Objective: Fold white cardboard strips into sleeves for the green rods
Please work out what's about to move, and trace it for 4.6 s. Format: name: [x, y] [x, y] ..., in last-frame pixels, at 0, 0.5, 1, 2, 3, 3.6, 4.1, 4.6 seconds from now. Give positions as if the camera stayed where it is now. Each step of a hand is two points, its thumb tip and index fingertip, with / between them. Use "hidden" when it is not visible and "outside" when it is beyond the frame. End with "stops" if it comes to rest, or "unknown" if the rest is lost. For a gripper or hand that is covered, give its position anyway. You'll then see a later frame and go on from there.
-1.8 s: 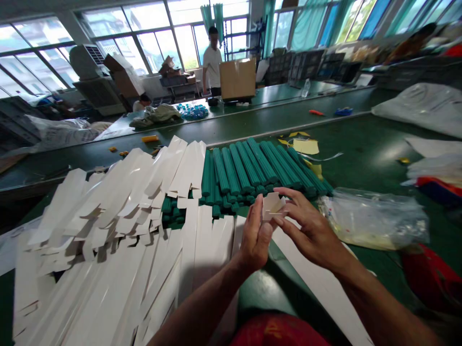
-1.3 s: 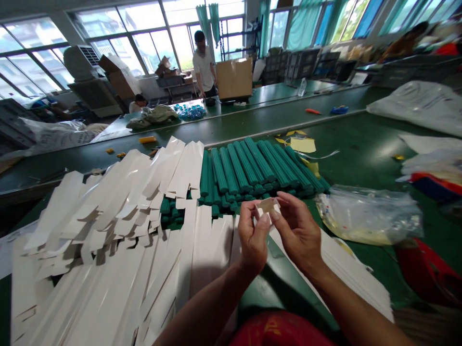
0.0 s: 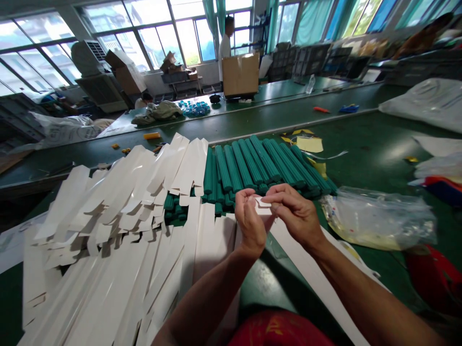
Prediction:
white cardboard sleeve: [264, 211] [269, 219] [267, 218] [268, 226] [204, 235] [222, 233] stops
white cardboard sleeve: hidden hidden hidden hidden hidden [291, 267] [276, 224] [271, 222]
left hand: [249, 196]/[253, 193] [298, 229]/[252, 195] [291, 226]/[251, 196] [283, 229]/[251, 201] [215, 183]/[189, 167] unknown
right hand: [271, 203]/[262, 203] [272, 218]/[265, 217] [272, 217]/[277, 216] [272, 220]/[277, 216] [297, 255]/[301, 248] [274, 245]/[278, 248] [260, 234]/[264, 220] [262, 250]/[262, 235]

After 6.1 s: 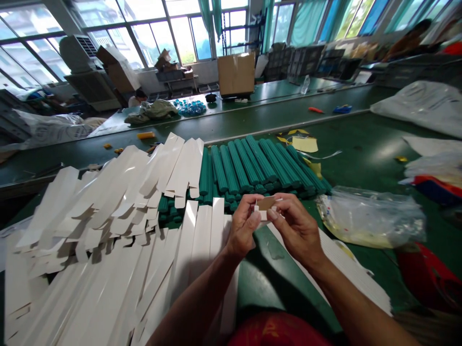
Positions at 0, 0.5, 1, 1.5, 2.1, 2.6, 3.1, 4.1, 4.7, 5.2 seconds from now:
white cardboard sleeve: [265, 209] [267, 208] [263, 206] [258, 207] [258, 210] [253, 211] [253, 211] [254, 213] [227, 237] [234, 241]
left hand: [259, 211]/[262, 200] [259, 206]/[261, 197] [254, 198]/[257, 183] [258, 202]/[260, 182] [275, 218]/[244, 188] [270, 216]/[241, 188] [269, 215]/[242, 189] [269, 218]/[238, 192] [231, 191]/[207, 177] [283, 229]/[264, 214]
right hand: [272, 212]/[272, 215] [270, 213]/[278, 199] [271, 211]/[265, 203] [264, 199]/[262, 198] [262, 210]/[253, 206] [262, 209]/[255, 204] [261, 207]/[261, 209] [255, 210]/[263, 207] [285, 234]/[291, 229] [279, 236]/[284, 242]

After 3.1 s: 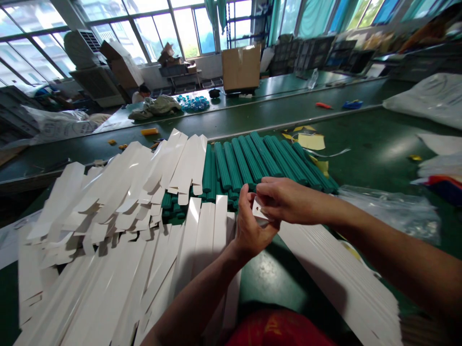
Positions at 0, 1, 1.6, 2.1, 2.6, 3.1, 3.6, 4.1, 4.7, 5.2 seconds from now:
white cardboard sleeve: [260, 211] [260, 214] [232, 235] [239, 241] stops
white cardboard sleeve: hidden hidden hidden [300, 265] [284, 242] [274, 222] [271, 198] [293, 212] [282, 213] [274, 211]
left hand: [275, 215]/[247, 187] [275, 217]/[243, 190] [235, 189]/[210, 174] [288, 228]/[268, 212] [298, 219]/[269, 197] [285, 195]/[259, 185] [284, 200]/[259, 192] [284, 218]/[285, 195] [274, 204]/[278, 194] [262, 198]/[268, 183]
right hand: [267, 206]/[268, 209] [261, 209]/[269, 206] [289, 233]/[296, 229] [284, 236]/[288, 241] [267, 247]/[264, 236] [269, 254]/[268, 238] [290, 234]/[292, 199] [299, 224]/[292, 224] [283, 214]/[294, 204] [287, 208]/[280, 205]

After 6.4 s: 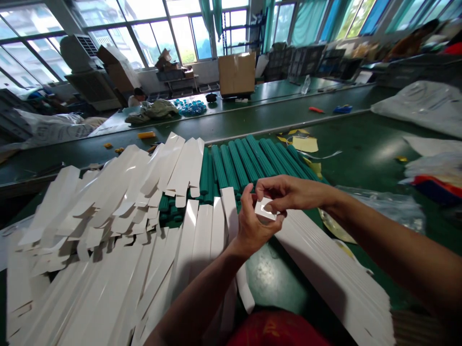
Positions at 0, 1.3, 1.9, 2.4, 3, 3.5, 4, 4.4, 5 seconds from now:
white cardboard sleeve: [266, 210] [259, 212] [253, 249] [258, 267] stops
white cardboard sleeve: hidden hidden hidden [295, 266] [281, 233] [265, 214] [289, 199] [286, 203] [278, 200]
left hand: [281, 214]/[251, 185] [276, 216]/[245, 189] [251, 206]/[239, 183] unknown
right hand: [267, 211]/[263, 204] [264, 208]/[267, 207] [298, 249]/[302, 244] [284, 245]/[293, 253] [274, 250]/[267, 223] [279, 225]/[272, 208] [294, 206]/[289, 209] [294, 202]/[291, 187] [285, 200]/[278, 196]

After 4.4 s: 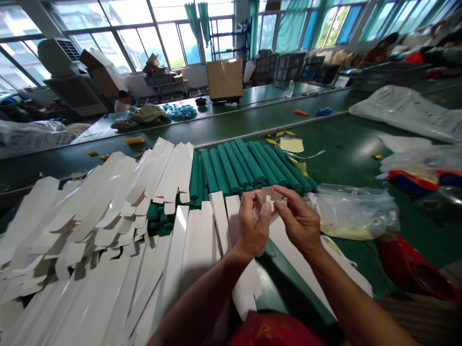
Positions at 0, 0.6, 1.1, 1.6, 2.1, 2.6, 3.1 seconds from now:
white cardboard sleeve: [269, 204] [261, 201] [257, 205] [261, 208] [263, 213] [264, 215] [267, 263]
left hand: [266, 203]/[262, 194] [254, 197]/[254, 181] [250, 192]/[250, 185] [276, 212]/[245, 187] [277, 218]/[248, 191] [277, 220]/[247, 193] [257, 216]/[250, 194]
right hand: [276, 202]/[273, 188] [268, 201]/[262, 197] [262, 194]/[256, 193] [264, 206]/[254, 204] [268, 211]/[262, 206] [264, 211]/[269, 205] [291, 245]/[295, 241]

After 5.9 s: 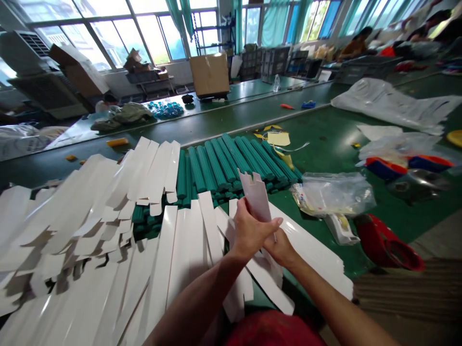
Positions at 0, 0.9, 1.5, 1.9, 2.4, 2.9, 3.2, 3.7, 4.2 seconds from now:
white cardboard sleeve: [260, 213] [267, 200] [265, 213] [262, 209] [260, 213] [259, 211] [265, 209] [264, 211] [264, 213]
left hand: [279, 218]/[251, 198] [269, 215]/[257, 205] [262, 208]/[260, 201] [256, 206]/[257, 194] [250, 197]/[255, 184] [242, 191]/[251, 190] [283, 215]/[250, 191] [280, 216]/[250, 193] [280, 220]/[250, 196]
right hand: [254, 233]/[249, 227] [265, 201]/[266, 202] [273, 211]/[262, 197] [267, 209]/[275, 193] [268, 201]/[266, 208] [262, 201]/[261, 204] [265, 209]/[255, 207] [265, 208]/[263, 206] [262, 208]/[268, 213]

